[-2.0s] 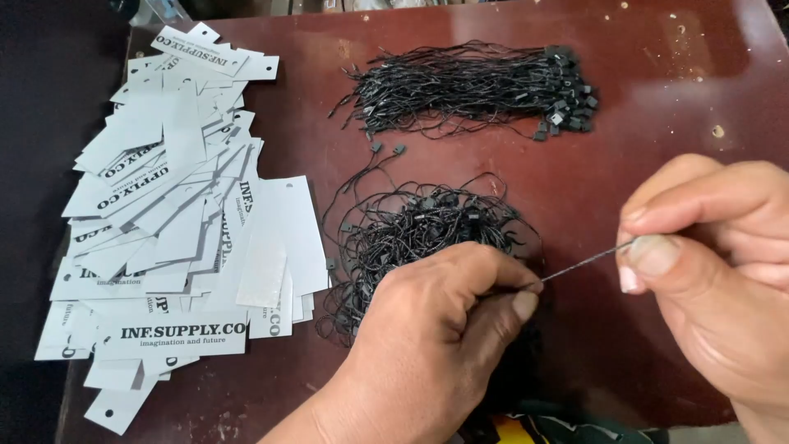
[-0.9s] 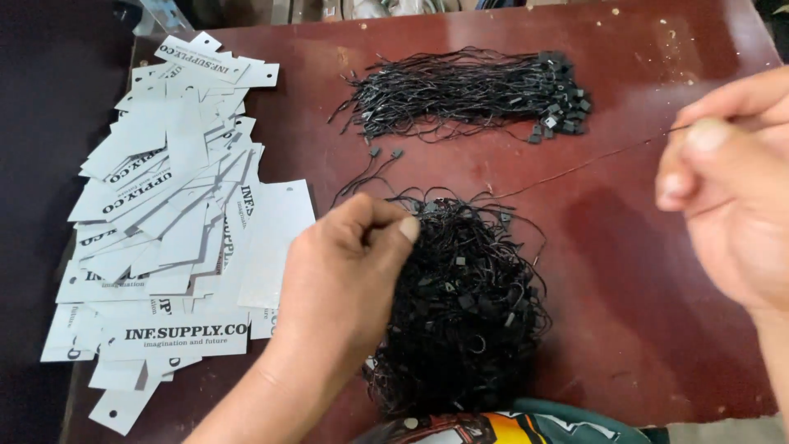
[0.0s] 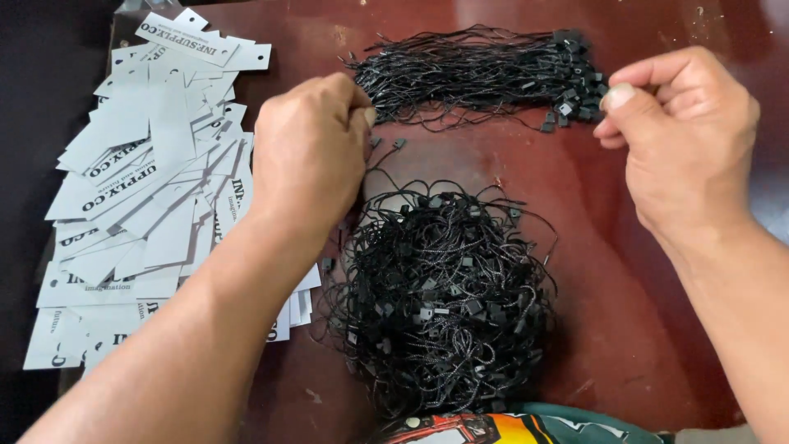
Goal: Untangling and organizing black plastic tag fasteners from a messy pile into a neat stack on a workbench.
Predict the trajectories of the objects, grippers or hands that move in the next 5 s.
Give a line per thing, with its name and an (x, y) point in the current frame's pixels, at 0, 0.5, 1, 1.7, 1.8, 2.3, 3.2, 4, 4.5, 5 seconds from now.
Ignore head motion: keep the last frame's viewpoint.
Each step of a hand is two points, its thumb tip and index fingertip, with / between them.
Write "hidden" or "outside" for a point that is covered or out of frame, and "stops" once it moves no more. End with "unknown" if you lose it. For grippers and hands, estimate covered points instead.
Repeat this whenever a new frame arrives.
black string tag fastener: (491, 109) (487, 64) (476, 62) hidden hidden hidden hidden hidden hidden hidden
black string tag fastener: hidden hidden hidden hidden hidden (522, 227) (527, 223) (505, 201) (506, 69) (481, 47)
left hand: (362, 114)/(361, 121) (367, 75)/(357, 83) (363, 69)/(357, 77) (436, 181)/(432, 184) (454, 202)/(444, 207) (446, 203)/(434, 210) (484, 189)/(451, 132) (369, 219)/(371, 247) (387, 66)/(373, 92) (360, 36)/(340, 45)
right hand: (613, 87)/(617, 83) (602, 52)/(601, 54) (588, 55)/(604, 71) (534, 210)/(531, 200) (518, 227)/(522, 226) (534, 246)/(527, 237) (555, 234)/(551, 231) (635, 183)/(644, 166) (627, 56)/(643, 43) (591, 42)/(644, 33)

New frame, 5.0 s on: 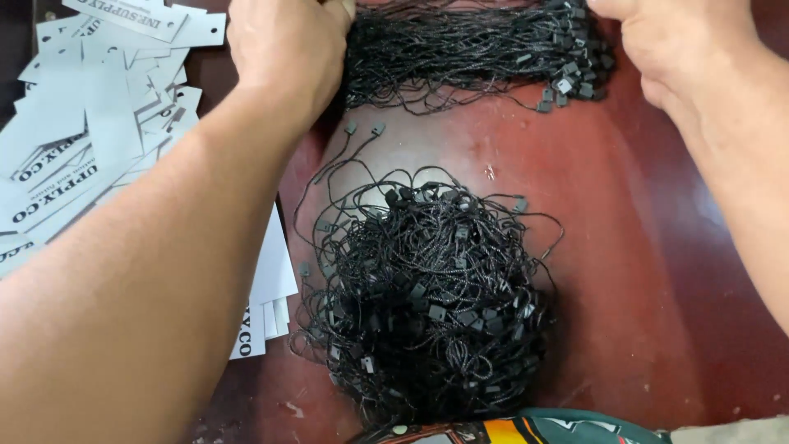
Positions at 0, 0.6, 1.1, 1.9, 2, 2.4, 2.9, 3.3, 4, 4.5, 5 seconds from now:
black string tag fastener: hidden hidden hidden hidden hidden (521, 214) (547, 218) (658, 246) (683, 268) (497, 97) (484, 34)
left hand: (335, 0)/(313, 12) (343, 11)/(338, 28) (309, 26)/(332, 8) (465, 252)/(468, 242) (464, 252)/(469, 242) (462, 255)/(467, 242) (473, 251)/(469, 220) (596, 286)/(577, 289) (590, 346)/(585, 329) (359, 124)/(364, 149) (346, 40)/(350, 53)
right hand: (595, 4)/outside outside outside (544, 225)/(539, 214) (545, 225)/(548, 222) (542, 225)/(544, 215) (593, 222)/(596, 225) outside/(783, 186) (735, 245)/(722, 225) (649, 62)/(646, 62) (622, 24)/(615, 28)

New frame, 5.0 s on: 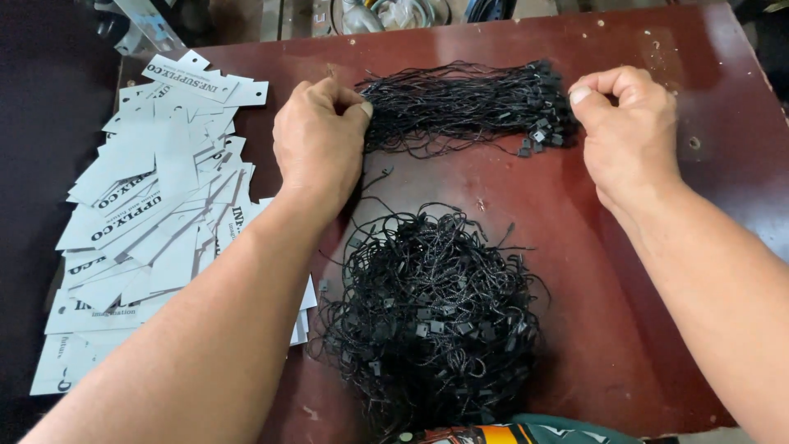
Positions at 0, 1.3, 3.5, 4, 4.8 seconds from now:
black string tag fastener: hidden (516, 246) (661, 240) (470, 160) (462, 90)
left hand: (361, 105)/(364, 115) (412, 203)/(406, 200) (528, 313)/(522, 324) (358, 173)/(362, 189) (356, 98)/(358, 106)
right hand: (580, 94)/(575, 96) (551, 250)/(543, 244) unknown

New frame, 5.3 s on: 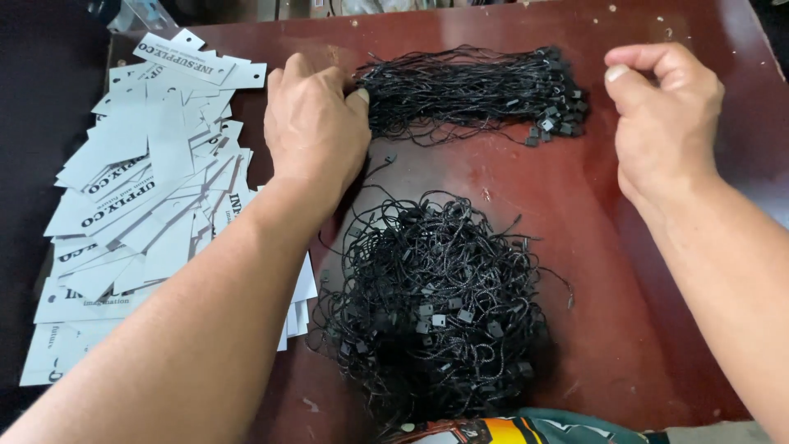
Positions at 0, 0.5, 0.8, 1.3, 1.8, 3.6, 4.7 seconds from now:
black string tag fastener: hidden hidden (489, 303) (516, 273) (504, 295) (688, 183) hidden
left hand: (359, 88)/(347, 95) (424, 262)/(438, 238) (427, 272)/(438, 253) (525, 324)/(503, 315) (497, 289)/(479, 301) (465, 269)/(469, 270) (485, 306)/(479, 221)
right hand: (614, 74)/(610, 59) (498, 318)/(488, 302) (502, 299)/(499, 300) (522, 276)/(514, 277) (500, 310)/(507, 294) outside outside

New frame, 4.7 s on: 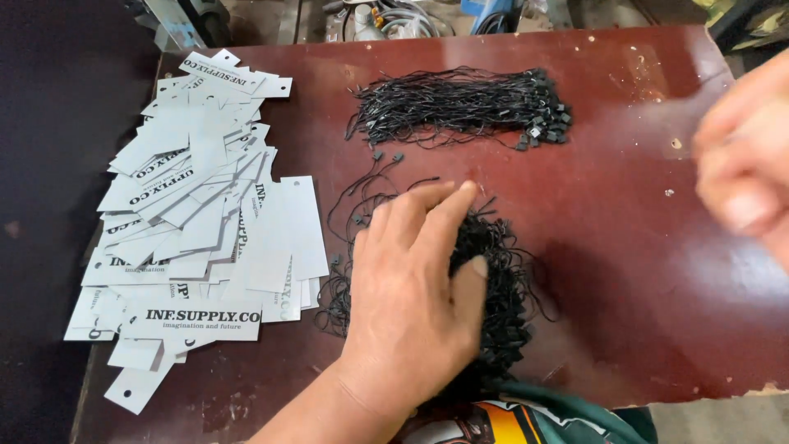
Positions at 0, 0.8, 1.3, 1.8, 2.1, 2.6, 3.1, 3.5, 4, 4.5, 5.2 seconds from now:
black string tag fastener: hidden (455, 210) (479, 131) (471, 91) (467, 92) hidden hidden hidden hidden hidden hidden
left hand: (476, 265)/(470, 192) (359, 218)/(360, 228) (379, 143)/(358, 165) (371, 93)/(367, 105) (372, 94)/(366, 108) (359, 99)/(362, 103) (437, 217)/(431, 204) (439, 236)/(437, 228) stops
right hand: (724, 197)/(786, 203) (541, 201)/(543, 198) (579, 111)/(580, 112) (568, 82)/(567, 82) (561, 85)/(558, 83) (580, 83)/(571, 74) (530, 236)/(524, 231) (509, 253)/(511, 257) (528, 252)/(520, 244) (530, 252)/(524, 222) (527, 250)/(526, 244)

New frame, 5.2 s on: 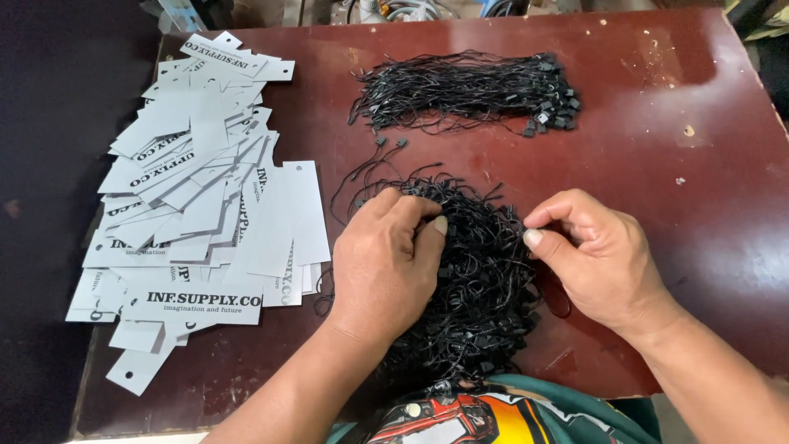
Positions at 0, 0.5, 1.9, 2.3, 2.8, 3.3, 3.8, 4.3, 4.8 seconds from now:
black string tag fastener: (518, 232) (531, 237) (601, 195) (506, 161) (485, 143) (515, 138) (471, 119) (497, 63) (482, 72)
left hand: (438, 220)/(435, 214) (439, 219)/(436, 216) (555, 247)/(544, 265) (397, 166)/(400, 194) (383, 129)/(378, 151) (478, 93)/(447, 125) (386, 92)/(366, 124) (411, 60)/(401, 79) (390, 79)/(385, 89)
right hand: (532, 235)/(531, 229) (552, 224)/(556, 218) (664, 139)/(679, 128) (621, 153)/(613, 139) (594, 141)/(593, 128) (558, 153)/(539, 160) (576, 148)/(559, 129) (589, 57)/(594, 49) (576, 68)/(577, 61)

